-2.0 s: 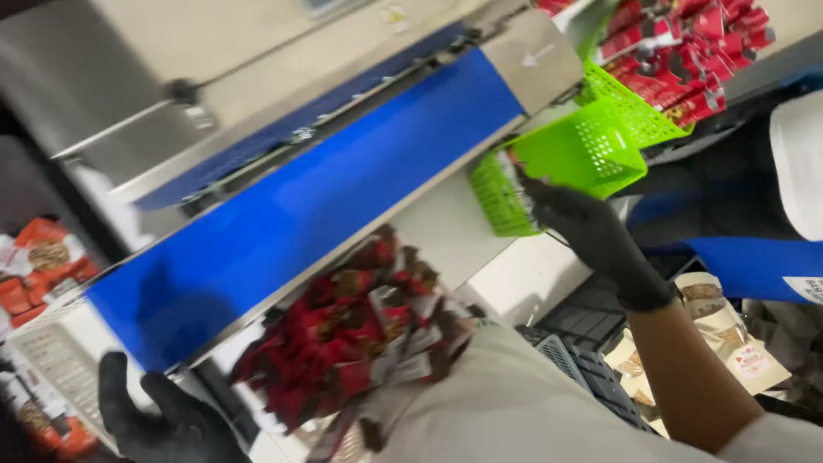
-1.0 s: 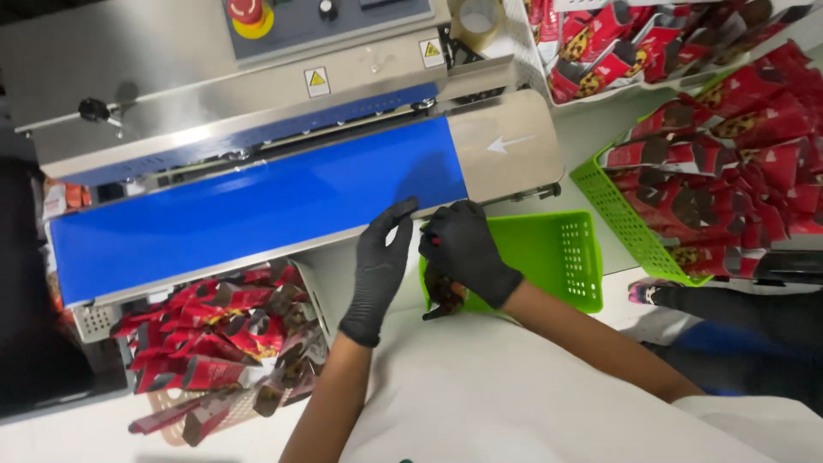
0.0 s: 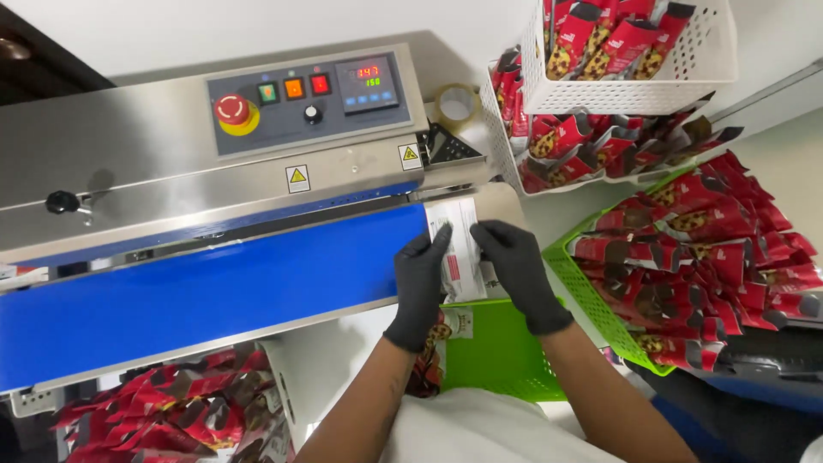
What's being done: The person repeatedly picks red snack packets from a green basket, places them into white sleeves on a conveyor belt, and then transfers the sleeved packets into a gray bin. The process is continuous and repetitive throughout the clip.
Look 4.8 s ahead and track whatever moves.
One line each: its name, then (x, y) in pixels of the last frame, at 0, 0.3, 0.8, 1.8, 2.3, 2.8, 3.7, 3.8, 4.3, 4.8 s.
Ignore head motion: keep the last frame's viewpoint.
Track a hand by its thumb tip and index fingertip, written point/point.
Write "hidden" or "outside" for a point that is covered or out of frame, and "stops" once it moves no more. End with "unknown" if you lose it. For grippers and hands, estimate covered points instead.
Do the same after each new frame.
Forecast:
red and white snack packet: (455, 250) (440, 210) (216, 301) (216, 301) (216, 301) (216, 301) hidden hidden hidden hidden
red and white snack packet: hidden hidden hidden (435, 334) (453, 254) (439, 207) (309, 263) stops
red and white snack packet: hidden hidden hidden hidden hidden hidden (395, 365) (394, 371) (422, 382) (465, 223)
left hand: (463, 226)/(455, 235) (433, 193)/(436, 205) (315, 228)/(320, 230) (473, 335)/(459, 313) (449, 231)/(438, 239) (422, 186)/(420, 196) (371, 294)/(372, 290) (371, 298)/(373, 292) (466, 305)/(450, 285) (464, 226)/(455, 233)
right hand: (470, 228)/(470, 226) (450, 192)/(455, 196) (437, 250)/(432, 242) (483, 287)/(468, 276) (450, 267)/(450, 248) (451, 191)/(452, 193) (416, 338)/(401, 314) (414, 329)/(406, 319) (464, 308)/(453, 248) (460, 219)/(465, 216)

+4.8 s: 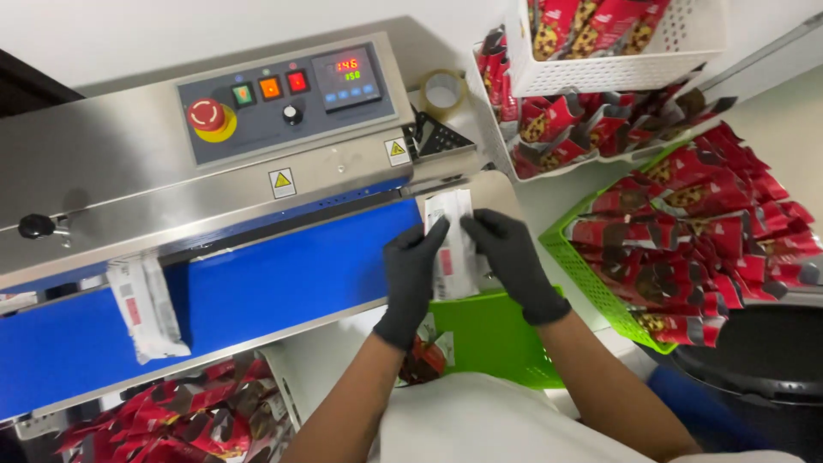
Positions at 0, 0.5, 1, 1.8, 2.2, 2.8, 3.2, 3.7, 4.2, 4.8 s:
red and white snack packet: (451, 244) (401, 213) (186, 312) (186, 312) (186, 312) (186, 312) (186, 312) hidden hidden hidden
red and white snack packet: hidden hidden (409, 348) (423, 271) (443, 230) (52, 330) stops
red and white snack packet: hidden hidden hidden hidden hidden hidden (407, 376) (405, 368) (447, 244) (401, 218)
left hand: (456, 226)/(448, 233) (382, 190)/(383, 194) (342, 287)/(342, 285) (434, 236)/(423, 230) (443, 199)/(440, 212) (318, 239)/(327, 237) (344, 311)/(350, 302) (456, 274)/(458, 265) (443, 215)/(441, 220) (377, 189)/(379, 198)
right hand: (452, 218)/(457, 214) (413, 185)/(417, 182) (410, 342)/(404, 333) (431, 301)/(427, 285) (454, 203)/(455, 205) (430, 229)/(430, 222) (423, 353)/(431, 340) (465, 321)/(459, 252) (452, 224)/(451, 211) (418, 188)/(421, 188)

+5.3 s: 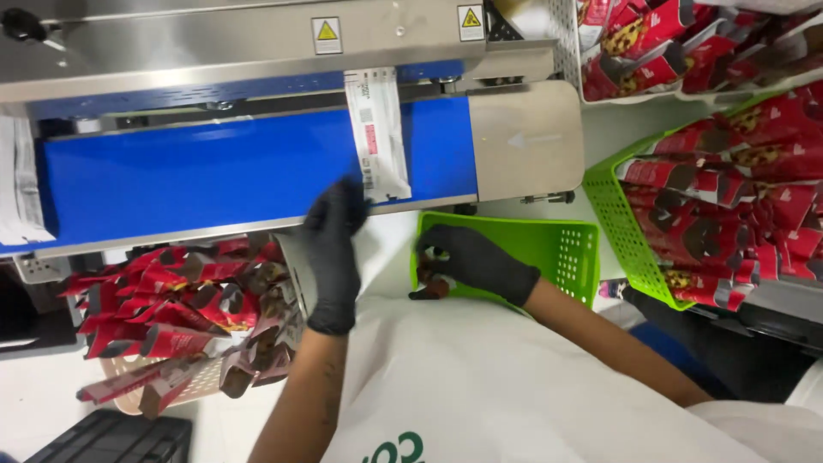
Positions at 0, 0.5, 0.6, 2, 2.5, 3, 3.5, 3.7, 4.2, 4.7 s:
red and white snack packet: (433, 261) (473, 244) (460, 205) (140, 177) stops
red and white snack packet: hidden hidden (442, 283) (442, 283) (444, 237) (465, 163) (467, 160) (476, 186) (488, 179) (515, 134)
left hand: (339, 182)/(345, 180) (492, 229)/(436, 174) (480, 186)/(454, 148) (339, 134)/(342, 132) (429, 243)/(397, 191) (473, 153)/(469, 140) (504, 177)/(461, 127) (485, 151)/(440, 86) (508, 154)/(487, 126) (514, 101)/(517, 121)
right hand: (425, 264)/(418, 243) (459, 230)/(471, 214) (476, 230)/(487, 206) (464, 163)/(463, 156) (455, 244)/(455, 234) (511, 188)/(521, 131) (456, 241)/(459, 190) (474, 242)/(471, 207) (468, 235)/(470, 199) (527, 109)/(524, 113)

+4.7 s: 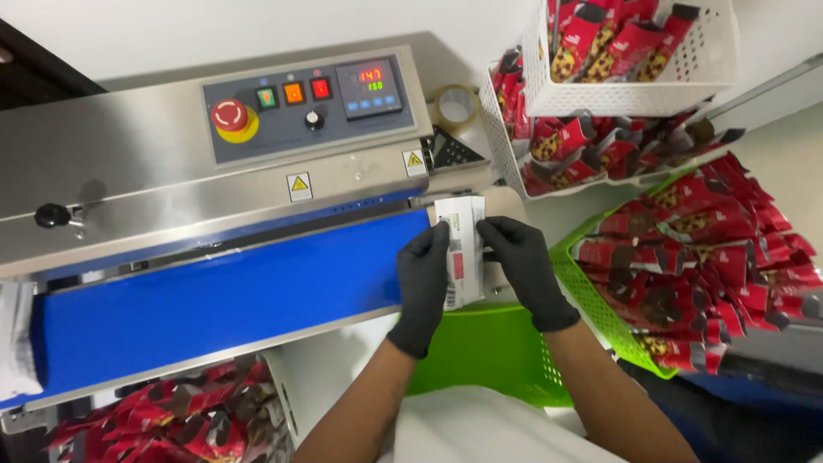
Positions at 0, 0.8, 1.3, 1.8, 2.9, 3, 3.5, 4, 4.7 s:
small green plastic basket: (486, 354) (486, 354) (486, 354) (491, 365) (511, 419) (511, 411) (558, 402) (593, 357) (608, 359)
green basket of red packets: (646, 293) (646, 293) (646, 293) (624, 278) (519, 361) (515, 356) (524, 360) (621, 289) (571, 322)
red and white snack packet: (460, 251) (370, 270) (370, 270) (370, 270) (370, 270) (370, 270) hidden hidden hidden
left hand: (458, 221)/(463, 235) (311, 262)/(318, 265) (411, 373)/(380, 341) (495, 361)/(476, 334) (396, 386)/(384, 353) (411, 396)/(418, 370) (435, 363)/(441, 351) (541, 313)/(541, 309) (496, 359)/(505, 331)
right hand: (472, 222)/(473, 223) (486, 238)/(483, 234) (739, 393)/(746, 390) (673, 336)/(642, 325) (592, 386)/(591, 368) (600, 391)/(599, 363) (614, 364)/(606, 339) (718, 277)/(721, 258) (671, 298)/(656, 285)

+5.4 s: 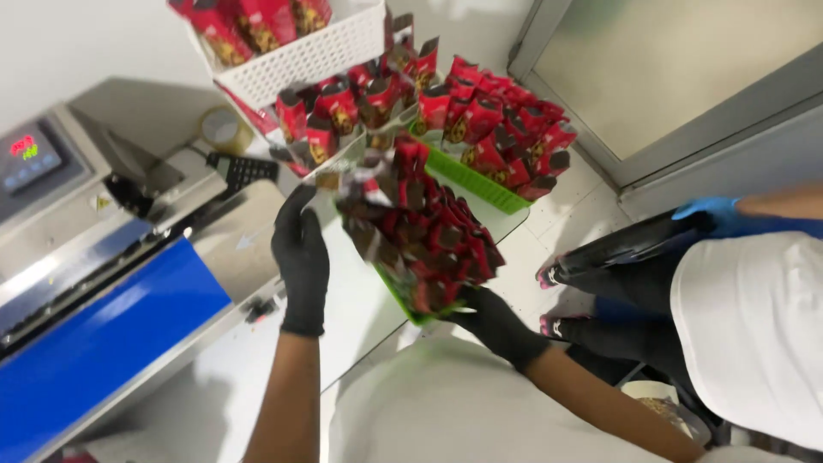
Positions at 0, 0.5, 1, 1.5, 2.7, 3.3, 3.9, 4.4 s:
small green plastic basket: (411, 298) (254, 216) stops
green basket of red packets: (422, 231) (387, 221) stops
red and white snack packet: hidden hidden (119, 307) (112, 252) (64, 313) (64, 313) (64, 313) hidden
red and white snack packet: hidden hidden hidden hidden hidden (27, 219) (130, 260) (31, 290)
left hand: (306, 213)/(307, 190) (242, 365)/(253, 345) (267, 293)/(207, 244) (146, 225)/(144, 230) (183, 267)/(170, 239) (146, 204)/(148, 212) (154, 246)/(160, 251) (71, 296)/(74, 285)
right hand: (449, 284)/(442, 286) (408, 271)/(432, 230) (177, 288)/(169, 266) (177, 291)/(185, 264) (250, 158)/(253, 146) (180, 267)/(183, 253) (199, 233)/(209, 229) (328, 143)/(328, 142)

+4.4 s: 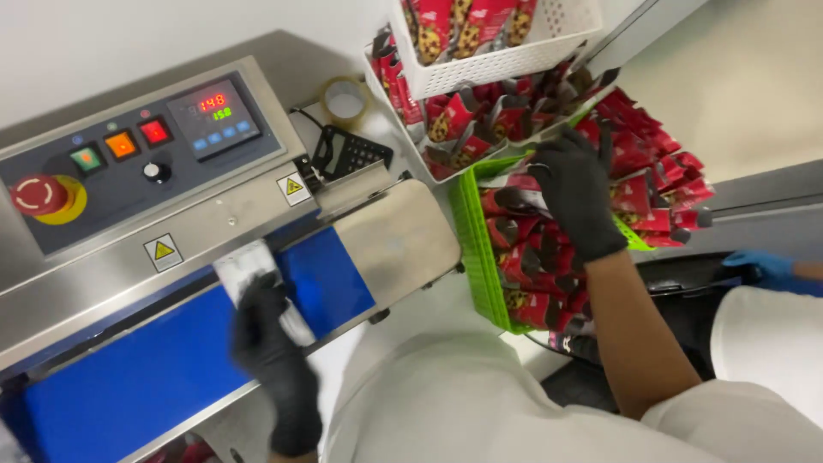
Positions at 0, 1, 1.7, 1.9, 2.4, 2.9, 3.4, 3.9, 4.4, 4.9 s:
red and white snack packet: (264, 291) outside outside outside hidden hidden hidden hidden hidden hidden
red and white snack packet: hidden (302, 231) (296, 327) (312, 283) (284, 255) (267, 304) (174, 390) stops
red and white snack packet: (517, 195) (517, 195) (517, 195) (517, 195) (517, 195) (513, 187) (502, 212) (544, 203) (552, 238) (364, 239)
left hand: (267, 291)/(268, 278) (336, 214)/(335, 225) (356, 274)/(359, 276) (358, 240)/(360, 241) (292, 229)/(296, 234) (239, 304)/(251, 298) (493, 261)/(458, 210) (450, 267)/(432, 239) (473, 286)/(435, 224) (404, 242)/(394, 244)
right hand: (532, 168)/(531, 167) (358, 210)/(363, 210) (389, 264)/(392, 255) (376, 220)/(380, 223) (323, 221)/(328, 216) (513, 201)/(512, 208) (519, 193)/(522, 182) (598, 211)/(596, 199) (512, 221)/(515, 214) (395, 292)/(389, 247)

